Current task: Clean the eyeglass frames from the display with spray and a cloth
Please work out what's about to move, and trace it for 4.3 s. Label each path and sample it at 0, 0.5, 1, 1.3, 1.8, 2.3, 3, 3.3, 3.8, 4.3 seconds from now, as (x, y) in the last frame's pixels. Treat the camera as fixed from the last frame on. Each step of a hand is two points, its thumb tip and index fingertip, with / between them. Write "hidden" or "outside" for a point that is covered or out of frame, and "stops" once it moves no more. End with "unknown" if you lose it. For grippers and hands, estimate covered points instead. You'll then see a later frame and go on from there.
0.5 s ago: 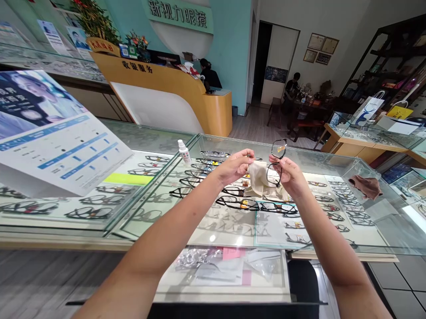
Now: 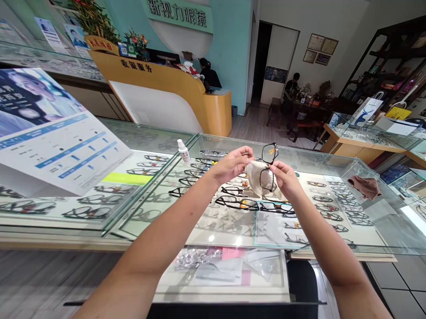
black-framed eyeglasses: (269, 166) (273, 164) (276, 162) (274, 163) (273, 163) (273, 163) (270, 155) (271, 155) (274, 161) (271, 163)
left hand: (254, 163)/(249, 155) (258, 164)/(249, 155) (255, 164)/(247, 155) (262, 171)/(255, 162) (272, 175)/(264, 170) (274, 174)/(260, 174) (266, 164)/(259, 163) (265, 165)/(259, 164) (272, 170)/(260, 168) (274, 181)/(267, 176)
right hand: (270, 167)/(271, 170) (275, 163)/(276, 167) (278, 162)/(279, 165) (270, 163)/(275, 167) (272, 165)/(274, 168) (271, 165)/(275, 170) (274, 163)/(274, 167) (277, 160)/(274, 169) (275, 163)/(271, 166) (275, 164)/(271, 167)

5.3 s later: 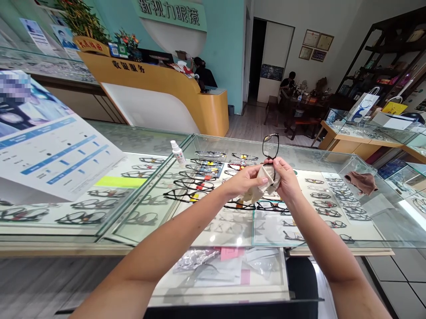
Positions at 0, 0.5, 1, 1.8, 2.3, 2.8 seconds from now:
black-framed eyeglasses: (270, 159) (276, 138) (282, 100) (280, 103) (286, 102) (290, 102)
beige cleaning cloth: (261, 183) (267, 172) (269, 139) (266, 140) (272, 144) (275, 143)
left hand: (272, 183)/(273, 176) (284, 159)/(280, 147) (287, 109)/(282, 113) (289, 118)/(280, 116) (288, 125)/(283, 128) (291, 134)/(286, 125)
right hand: (274, 159)/(271, 164) (278, 131)/(276, 137) (289, 97)/(285, 117) (284, 98)/(279, 109) (291, 95)/(287, 106) (295, 92)/(289, 105)

